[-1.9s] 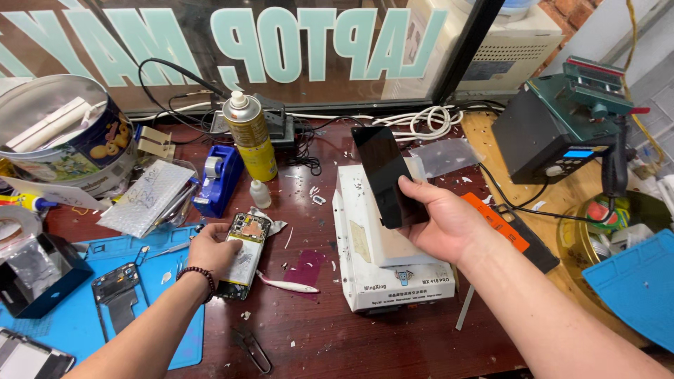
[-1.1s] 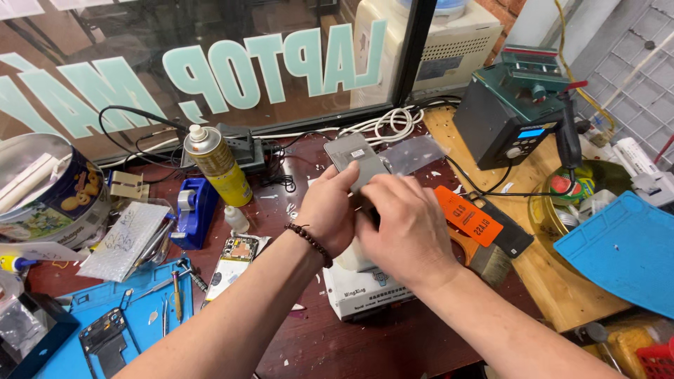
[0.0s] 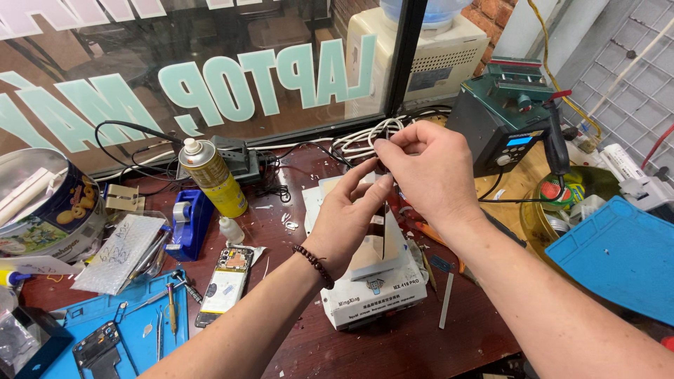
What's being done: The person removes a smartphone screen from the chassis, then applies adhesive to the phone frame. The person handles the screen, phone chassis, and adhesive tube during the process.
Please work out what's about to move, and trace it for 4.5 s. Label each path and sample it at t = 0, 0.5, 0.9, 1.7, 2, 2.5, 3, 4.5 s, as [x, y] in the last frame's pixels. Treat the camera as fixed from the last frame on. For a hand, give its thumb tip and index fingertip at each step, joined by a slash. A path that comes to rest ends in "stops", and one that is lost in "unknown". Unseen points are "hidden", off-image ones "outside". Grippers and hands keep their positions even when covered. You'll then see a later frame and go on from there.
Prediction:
smartphone screen panel with silver back: [379, 211] [374, 201] [371, 190] [351, 179] [360, 181] [378, 184] [383, 188] [372, 199]
clear protective film strip: hidden [394, 172] [388, 172] [396, 186] [416, 179] [456, 176] [498, 201] hidden
left hand: [386, 181]/[386, 161] [381, 181]/[373, 159] [367, 173]/[378, 161] [325, 158]/[366, 154] [334, 160]/[378, 155] [353, 162]/[394, 158] [361, 169]/[396, 169] [362, 195]/[370, 181]
right hand: [383, 142]/[389, 148] [388, 143]/[386, 144] [381, 144]/[381, 149] [419, 176]/[419, 182] [439, 172]/[437, 179] [477, 174]/[475, 179] [518, 199]/[516, 203] [390, 205]/[386, 206]

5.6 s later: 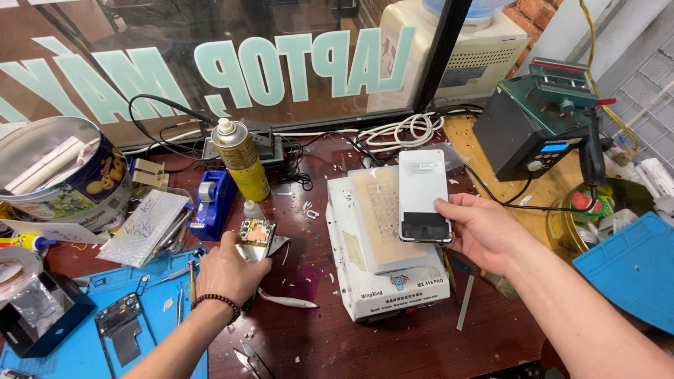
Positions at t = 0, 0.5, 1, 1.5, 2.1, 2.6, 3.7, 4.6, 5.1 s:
smartphone screen panel with silver back: [423, 196] [452, 190] [467, 195] [461, 181] [287, 206] [268, 256] [263, 262] stops
smartphone chassis frame: [253, 244] [346, 208] [388, 213] [390, 213] [389, 207] stops
left hand: [266, 261]/[237, 242] [329, 184]/[362, 194] [376, 206]/[377, 199] [375, 206]/[372, 211] [268, 206]/[277, 202] [228, 263]/[228, 264] [170, 262]/[169, 275] outside outside
right hand: [441, 202]/[436, 203] [472, 198]/[463, 198] [484, 203]/[474, 202] [477, 187]/[471, 187] [300, 213]/[303, 215] [278, 261]/[280, 262] [168, 250]/[176, 269] outside outside

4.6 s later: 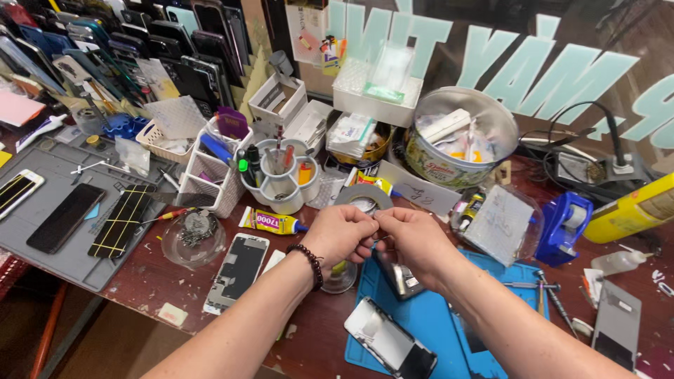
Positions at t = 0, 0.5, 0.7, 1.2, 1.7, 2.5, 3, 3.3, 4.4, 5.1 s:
yellow adhesive tube: [270, 221] [270, 221] [270, 221] [263, 227] [372, 197] [441, 240] [442, 205] [472, 230] [536, 271] outside
small blue tube cap: [302, 227] [302, 227] [302, 227] [307, 237] [343, 167] [402, 212] [392, 218] [420, 214] hidden outside
left hand: [374, 224]/[371, 230] [307, 221]/[312, 215] [280, 218]/[280, 215] [303, 237]/[308, 225] [357, 174]/[357, 170] [425, 222]/[410, 221] [409, 226]/[408, 210] [446, 240]/[449, 204] [560, 291]/[542, 299] outside
right hand: [377, 216]/[374, 227] [354, 202]/[353, 209] [377, 205]/[376, 212] [412, 224]/[411, 230] [414, 196]/[396, 210] [493, 246]/[483, 246] [501, 200]/[459, 222] [514, 223]/[489, 214] [620, 259]/[554, 258] outside

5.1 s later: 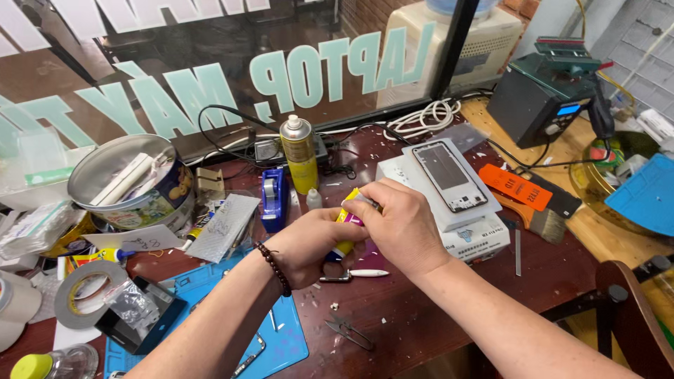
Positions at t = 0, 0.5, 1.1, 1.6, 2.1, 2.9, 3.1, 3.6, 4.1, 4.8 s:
yellow adhesive tube: [351, 219] [391, 200] [455, 157] [513, 139] [508, 129] [489, 113] [497, 114] [489, 123] [498, 122] [488, 138]
small blue tube cap: [333, 258] hidden hidden [476, 157] [458, 149] [456, 133] [449, 143] [375, 213] [388, 208] hidden
left hand: [368, 229]/[367, 232] [399, 188]/[395, 205] [421, 156]/[419, 160] [468, 140]/[476, 170] [445, 142]/[452, 166] [448, 137]/[454, 139] [443, 147]/[445, 148] [376, 216]/[369, 216] [377, 197]/[370, 198] [438, 169]/[419, 170]
right hand: [353, 205]/[359, 202] [405, 193]/[396, 196] [460, 152]/[447, 155] [526, 130]/[504, 132] [510, 126]/[493, 123] [489, 112]/[480, 107] [496, 107]/[488, 110] [490, 117]/[481, 120] [499, 115]/[489, 119] [486, 130]/[477, 134]

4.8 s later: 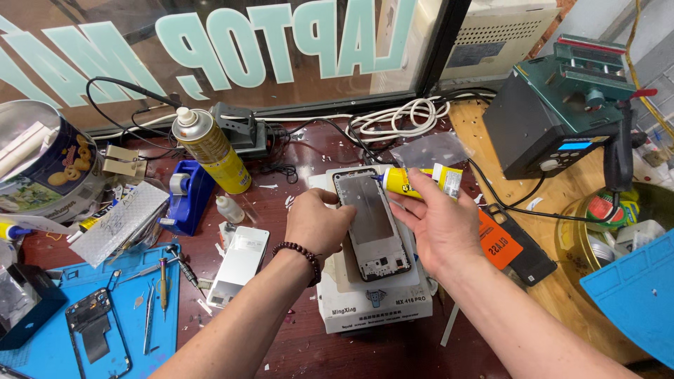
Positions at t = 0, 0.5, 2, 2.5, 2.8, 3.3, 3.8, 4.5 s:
smartphone chassis frame: [372, 223] [353, 224] [342, 207] [344, 207] [350, 211] [357, 214] [373, 228] [375, 229]
yellow adhesive tube: [421, 182] [405, 171] [394, 166] [398, 168] [399, 169] [400, 171] [402, 174] [401, 177]
left hand: [351, 210]/[336, 201] [338, 199]/[326, 188] [332, 184]/[322, 165] [333, 183]/[320, 164] [337, 184]/[325, 162] [342, 183]/[322, 159] [359, 195]/[336, 162] [362, 195]/[337, 164]
right hand: [417, 174]/[413, 171] [396, 171]/[397, 164] [382, 165]/[385, 161] [387, 166]/[391, 164] [389, 167]/[391, 166] [389, 169]/[393, 168] [391, 173]/[394, 169] [389, 175]/[392, 173]

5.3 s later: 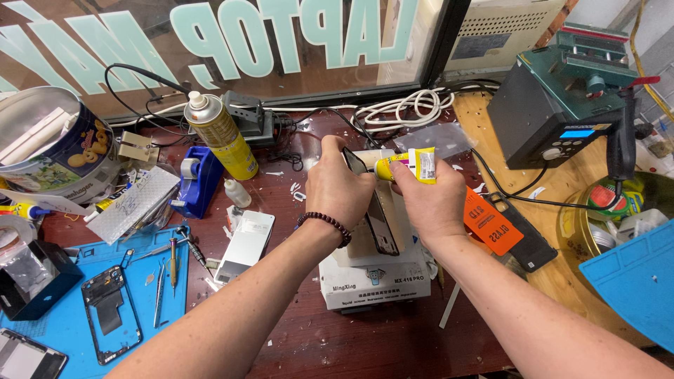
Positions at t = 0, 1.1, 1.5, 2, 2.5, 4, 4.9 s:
smartphone chassis frame: [375, 205] [360, 167] [356, 172] stops
yellow adhesive tube: [405, 166] [410, 144] [389, 137] [386, 138] [385, 139] [388, 145] [393, 152]
left hand: [365, 177]/[340, 144] [348, 139]/[324, 112] [343, 146]/[317, 120] stops
right hand: [394, 164]/[398, 163] [401, 141]/[405, 139] [379, 134]/[384, 133] [376, 136]/[378, 136] [375, 137]/[379, 136] [378, 145]/[385, 145] [384, 152]/[387, 152]

